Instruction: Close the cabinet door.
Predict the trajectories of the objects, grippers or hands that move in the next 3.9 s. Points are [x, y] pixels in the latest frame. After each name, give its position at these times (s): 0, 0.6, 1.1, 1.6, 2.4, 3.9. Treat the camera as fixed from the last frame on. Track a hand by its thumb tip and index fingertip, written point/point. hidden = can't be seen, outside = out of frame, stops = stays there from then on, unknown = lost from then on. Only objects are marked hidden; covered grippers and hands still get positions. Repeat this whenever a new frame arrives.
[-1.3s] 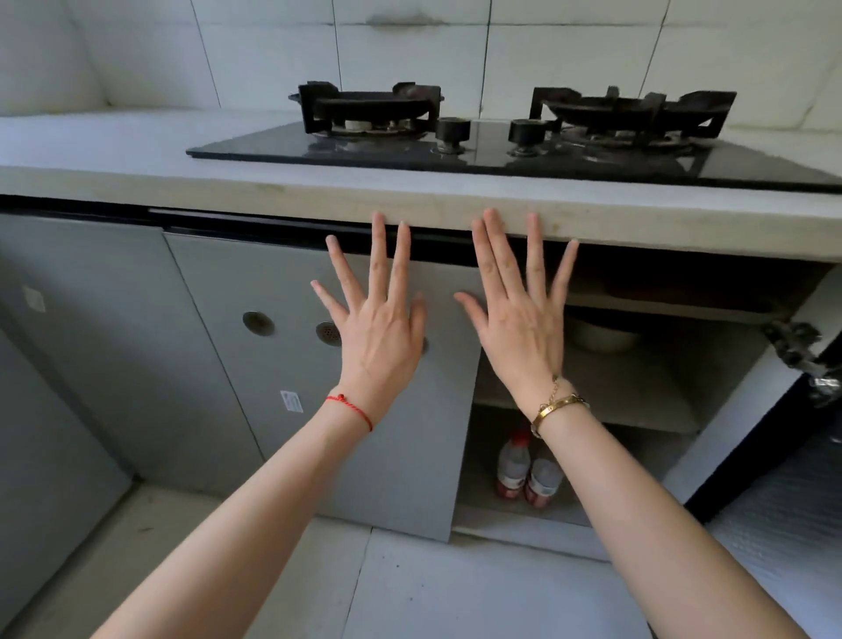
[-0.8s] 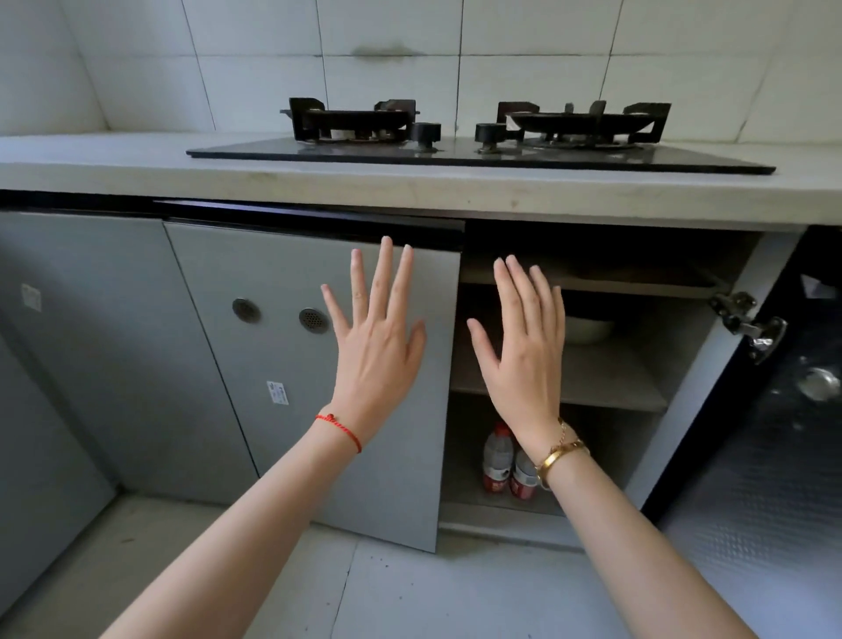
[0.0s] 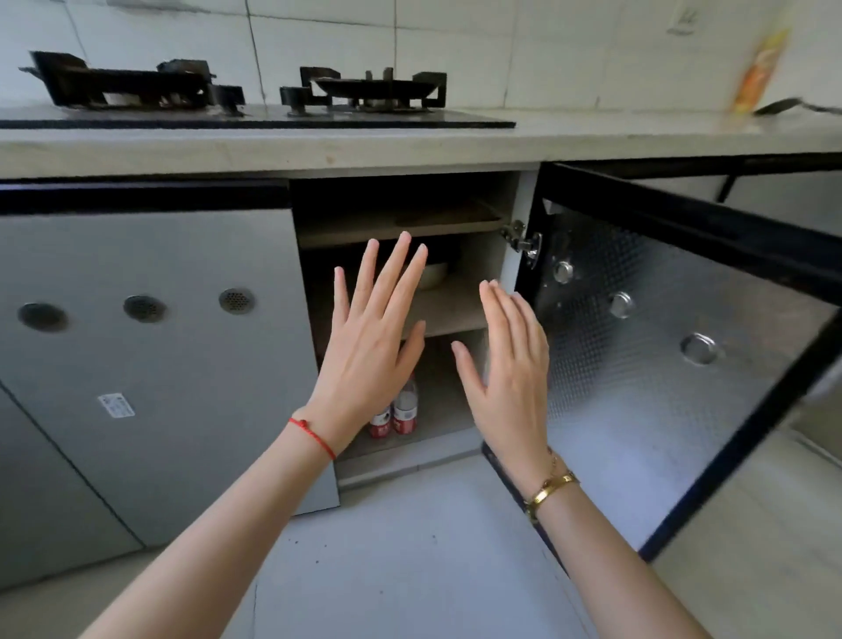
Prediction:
grey cabinet door with black trim: [664, 362] [664, 362] [671, 449] [577, 493] [433, 345] [419, 329]
left hand: [416, 321]/[417, 251] [833, 319]/outside [821, 340]/outside [606, 409]/[601, 304] [339, 359]/[308, 307] [272, 314]/[253, 259]
right hand: [460, 337]/[491, 285] [811, 401]/outside [745, 410]/[841, 366] [619, 438]/[636, 369] [338, 323]/[332, 272] [320, 294]/[324, 243]

